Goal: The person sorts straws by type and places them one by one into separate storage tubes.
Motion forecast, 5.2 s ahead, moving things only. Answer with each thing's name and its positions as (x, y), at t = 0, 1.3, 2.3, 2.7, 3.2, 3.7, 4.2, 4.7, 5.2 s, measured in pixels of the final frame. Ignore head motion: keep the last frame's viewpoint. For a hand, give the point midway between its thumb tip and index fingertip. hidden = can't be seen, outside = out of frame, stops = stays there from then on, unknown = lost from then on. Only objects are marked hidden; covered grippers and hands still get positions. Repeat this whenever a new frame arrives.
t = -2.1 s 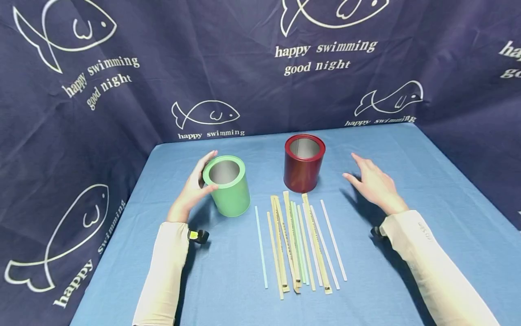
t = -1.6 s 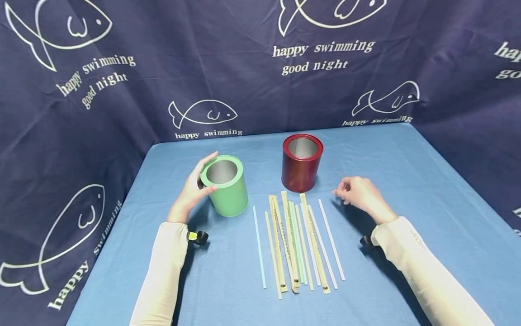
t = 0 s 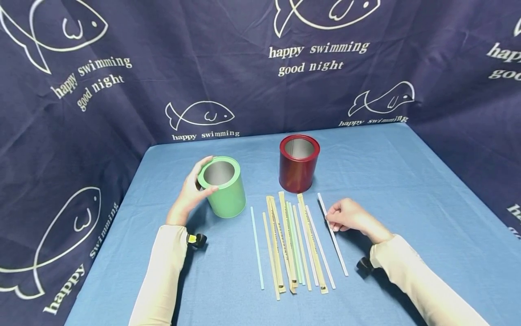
pale pink plastic straw: (333, 235) (330, 209) (323, 186) (315, 171) (291, 154) (274, 146) (261, 148) (249, 155) (241, 161)
right hand: (331, 221) (331, 196) (324, 181) (317, 168) (293, 153) (276, 145) (263, 148) (252, 153) (243, 156)

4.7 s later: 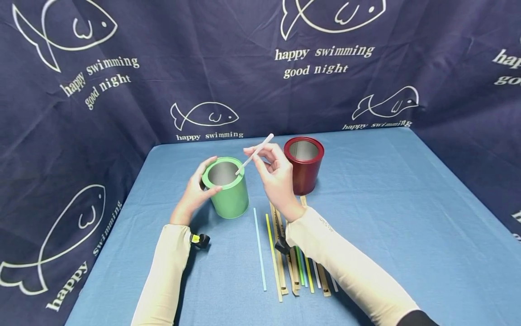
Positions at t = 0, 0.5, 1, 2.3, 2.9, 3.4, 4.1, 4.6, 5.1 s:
pale pink plastic straw: (254, 155) (246, 161) (242, 162) (238, 168) (237, 174) stops
right hand: (257, 153) (248, 156) (243, 158) (240, 165) (243, 165) (262, 166) (274, 177) (284, 180) (300, 187)

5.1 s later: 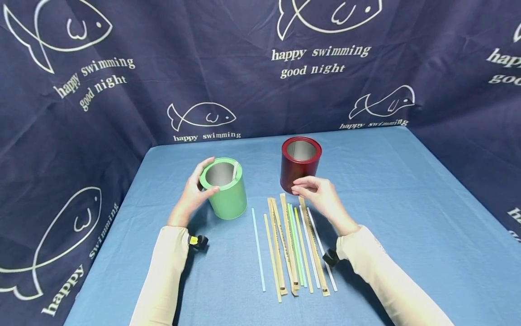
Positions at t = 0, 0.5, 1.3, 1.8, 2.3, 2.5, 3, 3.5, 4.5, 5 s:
pale pink plastic straw: (322, 249) (322, 249) (322, 249) (323, 251) (321, 249) (319, 249) (320, 250) (320, 243) (323, 223) (324, 208)
right hand: (298, 186) (307, 195) (315, 214) (318, 227) (319, 234) (318, 234) (318, 236) (320, 228) (324, 207) (326, 196)

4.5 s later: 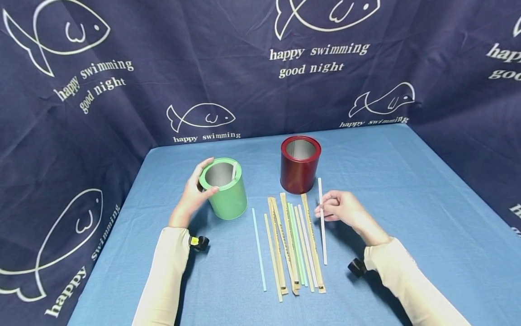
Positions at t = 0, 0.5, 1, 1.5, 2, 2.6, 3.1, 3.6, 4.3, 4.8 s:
pale pink plastic straw: (322, 222) (324, 207) (325, 197) (319, 182) (301, 168) (263, 156) (248, 158) (238, 164) (236, 168) (234, 171)
right hand: (325, 206) (326, 195) (326, 188) (321, 177) (305, 164) (267, 153) (251, 156) (240, 161) (238, 164) (237, 168)

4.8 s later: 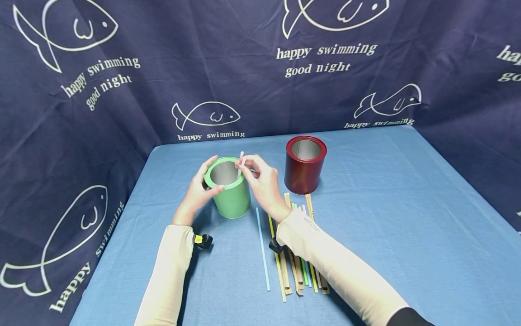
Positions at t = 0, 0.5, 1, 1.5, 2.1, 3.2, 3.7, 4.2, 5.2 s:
right hand: (243, 166) (243, 166) (244, 165) (258, 167) (282, 170) (304, 181) (306, 193) (308, 206) (314, 225)

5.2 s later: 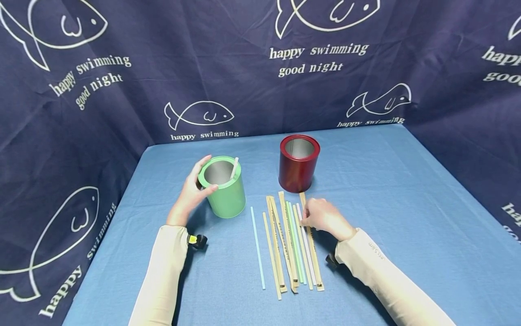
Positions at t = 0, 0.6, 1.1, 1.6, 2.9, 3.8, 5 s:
pale lilac plastic straw: (306, 244) (306, 245) (307, 245) (307, 237) (306, 200) (307, 184) (265, 154)
right hand: (308, 223) (309, 227) (308, 229) (307, 220) (309, 188) (311, 174) (273, 150)

